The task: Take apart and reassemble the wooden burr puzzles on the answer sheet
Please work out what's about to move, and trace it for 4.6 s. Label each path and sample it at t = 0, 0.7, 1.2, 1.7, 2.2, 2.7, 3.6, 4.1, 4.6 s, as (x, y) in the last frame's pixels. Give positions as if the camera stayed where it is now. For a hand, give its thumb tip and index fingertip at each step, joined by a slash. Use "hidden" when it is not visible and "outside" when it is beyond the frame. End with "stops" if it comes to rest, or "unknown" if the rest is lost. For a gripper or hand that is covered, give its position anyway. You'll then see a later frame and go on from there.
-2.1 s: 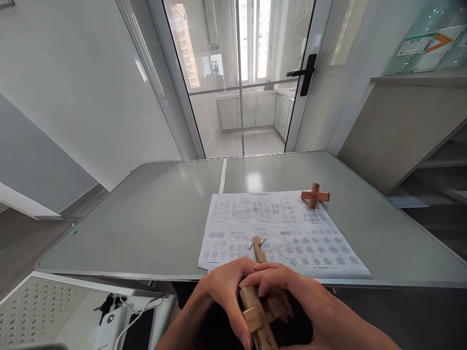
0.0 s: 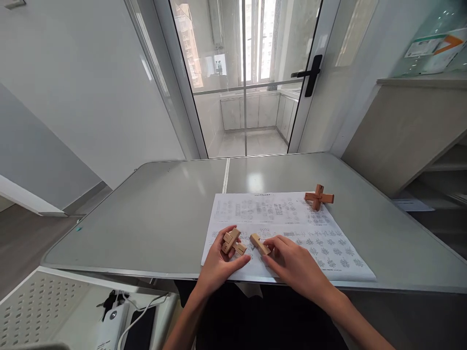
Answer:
light wooden burr puzzle: (233, 244) (244, 251) (246, 254) (246, 257) (246, 259) (244, 258) (240, 256) (242, 256) (243, 259)
light notched wooden bar: (259, 245) (251, 247) (253, 252) (252, 253) (250, 254) (249, 254) (244, 251) (246, 252) (247, 256)
left hand: (249, 255)/(237, 228) (256, 268)/(250, 242) (257, 270)/(253, 246) (256, 275)/(255, 251) (261, 281)/(257, 250) (255, 279)/(254, 245) (251, 273)/(252, 247) (255, 275)/(253, 251) (255, 280)/(253, 247)
right hand: (264, 254)/(264, 252) (258, 257)/(256, 251) (264, 264)/(250, 236) (262, 268)/(247, 238) (263, 268)/(248, 242) (260, 268)/(247, 241) (255, 268)/(242, 237) (259, 267)/(242, 239) (259, 265)/(242, 243)

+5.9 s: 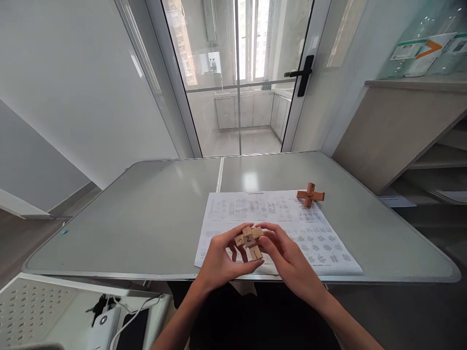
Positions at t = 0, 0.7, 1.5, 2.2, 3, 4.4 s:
light wooden burr puzzle: (250, 240) (269, 230) (323, 211) stops
left hand: (261, 262)/(256, 227) (253, 247)/(251, 211) (210, 231)/(208, 231) (211, 233)/(207, 240) stops
right hand: (264, 236)/(255, 230) (281, 219)/(276, 227) (303, 231)/(299, 233) (300, 234)/(296, 239) stops

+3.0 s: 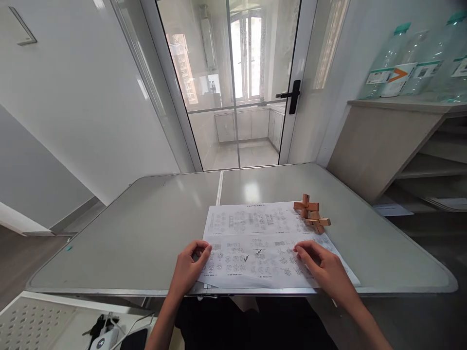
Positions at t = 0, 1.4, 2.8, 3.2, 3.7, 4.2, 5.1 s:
dark wooden cross puzzle: (306, 206) (306, 206) (259, 235) (250, 262) (247, 259) (246, 266) (254, 260)
left hand: (212, 247)/(211, 251) (211, 247)/(210, 252) (232, 263)/(224, 242) (259, 291)/(252, 241) (256, 284)/(249, 241) (251, 287)/(250, 247) (268, 292)/(254, 241)
right hand: (297, 248)/(295, 253) (298, 248)/(296, 252) (270, 234)/(265, 235) (266, 260)/(259, 263) (261, 258)/(255, 260) (262, 272)/(256, 276) (264, 260)/(263, 261)

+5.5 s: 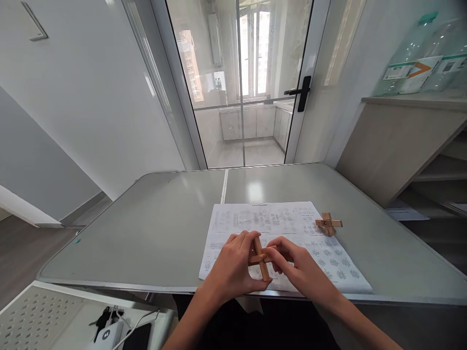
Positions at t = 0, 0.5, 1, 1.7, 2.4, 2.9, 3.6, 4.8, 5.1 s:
dark wooden cross puzzle: (261, 258) (260, 256) (260, 247) (263, 235) (259, 239) (255, 244) (256, 243) (226, 225) (226, 225)
dark slotted wooden slat: hidden hidden (252, 248) (240, 237) (224, 214) (216, 217) stops
dark slotted wooden slat: hidden hidden hidden (263, 235) (259, 240) (255, 245) (213, 227) (221, 219) (221, 219)
left hand: (267, 281)/(263, 243) (268, 284)/(262, 239) (272, 268)/(266, 237) (241, 235)/(243, 233) (234, 217)/(233, 211) (266, 276)/(260, 226) (221, 237)/(209, 214) (204, 242)/(209, 226) (200, 256)/(205, 251)
right hand: (269, 247)/(269, 256) (273, 246)/(273, 258) (274, 235)/(270, 246) (276, 228)/(274, 236) (272, 230)/(271, 239) (269, 235)/(266, 243) (266, 229)/(264, 238) (249, 233)/(250, 237) (327, 237)/(326, 234)

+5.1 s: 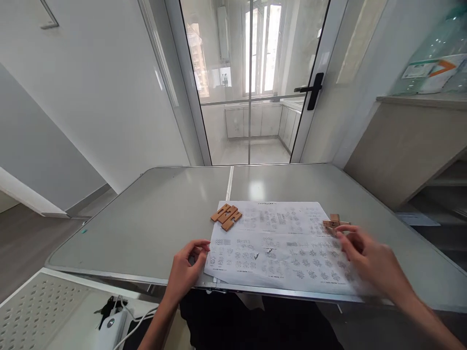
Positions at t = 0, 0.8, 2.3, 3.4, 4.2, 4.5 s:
light wooden burr puzzle: (336, 226) (321, 232) (265, 249) (270, 267) (267, 253) (254, 248)
light notched wooden bar: hidden hidden hidden hidden (271, 249) (278, 237)
left hand: (206, 251)/(211, 246) (212, 254)/(216, 253) (280, 271)/(268, 236) (268, 264)/(286, 276) (259, 242)/(273, 257) (247, 238)/(251, 253)
right hand: (336, 237)/(335, 235) (326, 230)/(330, 238) (284, 251)/(273, 248) (281, 265)/(273, 260) (276, 256)/(273, 242) (286, 245)/(285, 236)

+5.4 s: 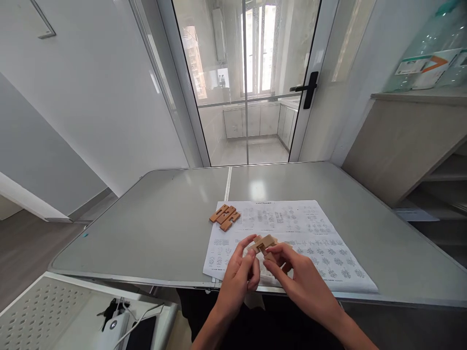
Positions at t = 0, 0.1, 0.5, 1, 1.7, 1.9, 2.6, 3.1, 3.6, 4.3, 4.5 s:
light wooden burr puzzle: (266, 247) (266, 248) (269, 246) (282, 243) (281, 247) (279, 248) (278, 246) (226, 247) (216, 235) stops
light notched wooden bar: hidden hidden hidden (291, 232) (291, 242) hidden hidden hidden hidden hidden hidden
left hand: (252, 247)/(259, 241) (252, 248)/(256, 240) (263, 244)/(262, 263) (269, 250)/(263, 273) (276, 244)/(262, 262) (279, 244)/(268, 240) (293, 253)/(276, 240) (238, 245)/(223, 236) (228, 239)/(210, 226) (204, 248)/(187, 260) (203, 249)/(187, 261)
right hand: (265, 259)/(268, 262) (268, 259)/(271, 260) (270, 257)/(270, 260) (294, 246)/(294, 242) (292, 245)/(286, 238) (293, 246)/(283, 238) (296, 243)/(286, 241) (297, 242)/(287, 244) (294, 245)/(287, 246) stops

